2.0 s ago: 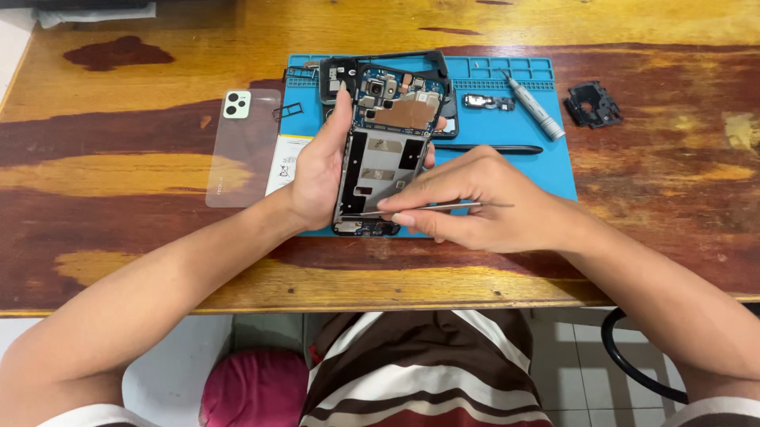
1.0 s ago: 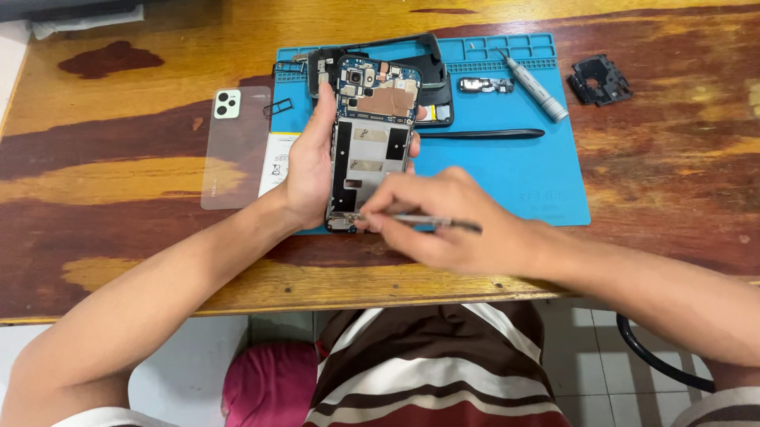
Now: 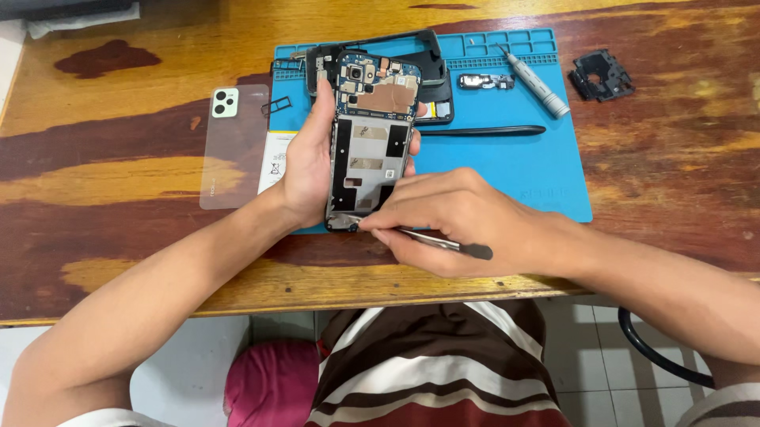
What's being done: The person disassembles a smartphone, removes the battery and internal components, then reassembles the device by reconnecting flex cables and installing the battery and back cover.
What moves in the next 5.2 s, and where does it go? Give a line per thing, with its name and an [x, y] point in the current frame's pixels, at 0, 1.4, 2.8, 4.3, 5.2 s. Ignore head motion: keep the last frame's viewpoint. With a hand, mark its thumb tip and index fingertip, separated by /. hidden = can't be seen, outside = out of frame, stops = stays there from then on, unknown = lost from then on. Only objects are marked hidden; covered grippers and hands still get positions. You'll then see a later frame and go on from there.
opened smartphone chassis with circuit board: [370, 142] [370, 139] [343, 126] [351, 129] [328, 120]
flat metal pry tool: [422, 237] [423, 227] [406, 220] [399, 229] [469, 125]
left hand: [314, 77]/[411, 102] [310, 73]/[415, 99] [280, 73]/[386, 77] [285, 70]/[393, 85] [242, 41]/[383, 74]
right hand: [389, 243]/[363, 226] [379, 238]/[358, 220] [376, 227]/[354, 205] [374, 232]/[355, 210] [481, 151]/[482, 132]

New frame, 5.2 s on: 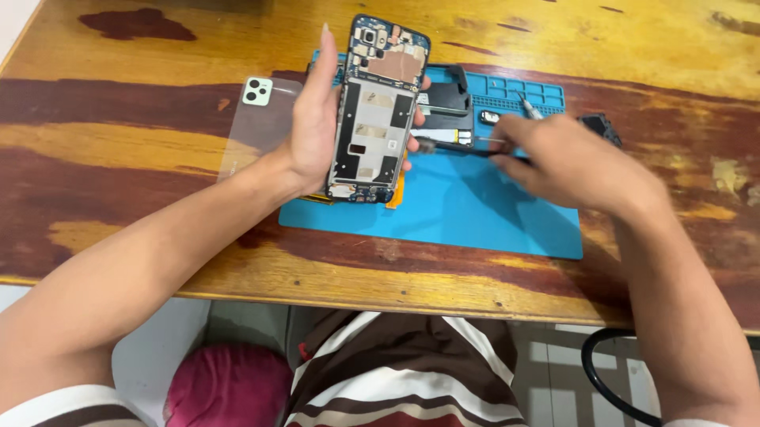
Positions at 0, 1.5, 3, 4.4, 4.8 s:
opened smartphone chassis with circuit board: [376, 113] [381, 115] [369, 112] [383, 146] [372, 120]
flat metal pry tool: [489, 140] [470, 199] [445, 199] [496, 169] [480, 166]
black long-handled cleaning brush: [481, 152] [431, 185] [434, 166] [479, 134] [465, 140]
left hand: [320, 25]/[430, 80] [330, 50]/[425, 79] [298, 31]/[410, 73] [318, 24]/[440, 127] [302, 27]/[422, 91]
right hand: [498, 165]/[499, 148] [452, 207]/[414, 180] [443, 192]/[406, 154] [485, 146]/[463, 116] [471, 158]/[446, 123]

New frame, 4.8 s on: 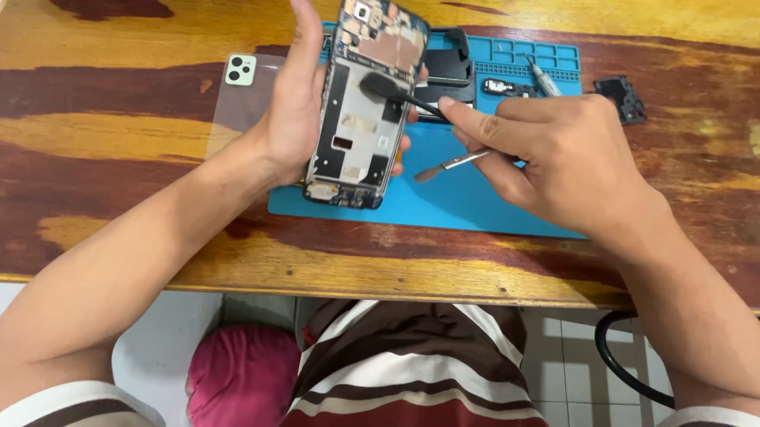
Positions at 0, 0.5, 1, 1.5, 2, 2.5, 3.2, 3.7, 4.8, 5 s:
opened smartphone chassis with circuit board: [365, 104] [355, 86] [373, 103] [371, 104] [369, 102] [372, 101] [374, 103] stops
flat metal pry tool: [481, 154] [468, 197] [480, 138] [476, 146] [440, 155] [451, 140] [441, 158] [445, 160] [437, 148] [447, 123]
black long-handled cleaning brush: [465, 126] [454, 190] [475, 146] stops
left hand: outside/[420, 73] outside/[409, 53] [310, 35]/[428, 69] [317, 39]/[428, 75] [322, 30]/[423, 67] [329, 23]/[422, 65] [328, 34]/[423, 71] [328, 26]/[421, 70] [328, 26]/[422, 72] [333, 36]/[427, 71]
right hand: [472, 145]/[445, 107] [473, 208]/[442, 187] [485, 151]/[471, 134] [444, 163]/[440, 152] [421, 166]/[420, 155] [422, 152]/[424, 154] [418, 166]/[416, 156] [417, 172]/[413, 166] [411, 159]/[411, 159] [423, 132]/[417, 138]

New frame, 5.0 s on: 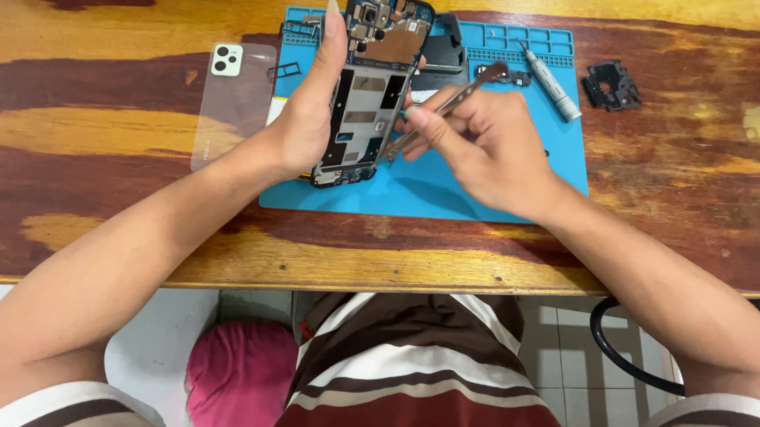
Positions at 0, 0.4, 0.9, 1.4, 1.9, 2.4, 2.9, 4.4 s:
flat metal pry tool: [442, 111] [425, 138] [443, 111] [440, 136] [440, 132] [455, 118] [505, 64] [412, 186]
orange flex ribbon cable: [389, 152] [389, 152] [389, 152] [389, 152] [389, 152] [389, 152] [389, 152] [383, 102]
left hand: [323, 22]/[420, 58] [317, 19]/[416, 61] [319, 21]/[417, 63] [318, 24]/[415, 64] [316, 23]/[406, 60] [314, 9]/[403, 66] [310, 3]/[405, 59] [394, 72]/[414, 46]
right hand: [418, 121]/[411, 127] [406, 143]/[402, 150] [417, 109]/[409, 124] [407, 148]/[401, 150] [421, 142]/[413, 142] [429, 129]/[422, 131] [486, 61]/[473, 85] [413, 178]/[399, 160]

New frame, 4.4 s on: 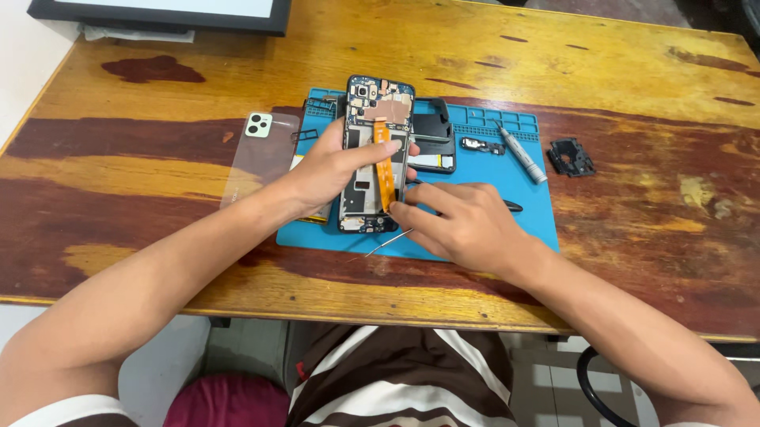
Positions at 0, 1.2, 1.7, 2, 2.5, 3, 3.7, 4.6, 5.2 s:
opened smartphone chassis with circuit board: [375, 154] [381, 162] [377, 163] [379, 162] [378, 162] [381, 166] [380, 165] [379, 165] [354, 186]
flat metal pry tool: [406, 231] [403, 248] [402, 251] [406, 250] [407, 249] [419, 218] [412, 221] [422, 212] [454, 194]
orange flex ribbon cable: [384, 166] [384, 177] [387, 176] [390, 178] [390, 178] [394, 215] [392, 214] [410, 218] [460, 220]
left hand: [394, 144]/[408, 126] [397, 153]/[413, 134] [399, 153]/[408, 140] [402, 160]/[412, 144] [406, 164]/[411, 152] [399, 156]/[410, 147] [398, 152]/[409, 149] [381, 127]/[368, 116] [387, 207]/[392, 130]
right hand: [407, 225]/[396, 210] [387, 248]/[381, 220] [387, 249]/[379, 222] [390, 250]/[380, 223] [403, 250]/[378, 225] [404, 228]/[410, 202] [398, 231]/[398, 202] [417, 222]/[416, 219] [454, 206]/[449, 195]

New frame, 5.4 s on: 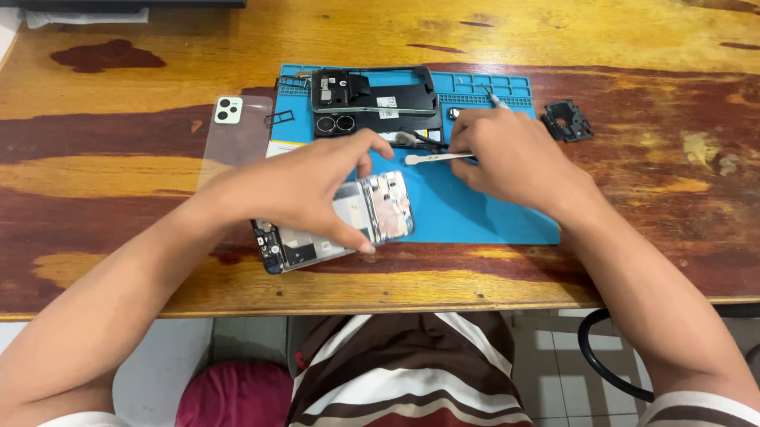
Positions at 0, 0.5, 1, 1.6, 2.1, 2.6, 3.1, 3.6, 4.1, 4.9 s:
opened smartphone chassis with circuit board: [334, 222] [359, 208] [383, 207] [393, 205] [409, 195] stops
flat metal pry tool: [458, 155] [487, 96] [483, 87] [476, 109] [450, 152] [434, 131] [447, 144] [417, 171] [406, 178] [405, 181]
orange flex ribbon cable: [454, 179] [461, 136] [469, 81] [465, 108] [427, 145] [376, 123] [359, 146] [349, 154] [351, 159] [352, 160]
left hand: [363, 253]/[387, 155] [387, 234]/[411, 144] [408, 240]/[435, 178] [346, 242]/[377, 171] [380, 228]/[397, 138] [368, 143]/[368, 125] [358, 161]/[365, 140] [348, 167]/[347, 156] [347, 175]/[343, 166] [348, 175]/[341, 164]
right hand: [459, 167]/[458, 155] [482, 103]/[488, 88] [474, 86]/[475, 65] [449, 114]/[460, 106] [432, 153]/[430, 145] [421, 140]/[418, 124] [411, 162]/[412, 150] [394, 187]/[394, 181] [383, 198]/[383, 192] [382, 198]/[378, 191]

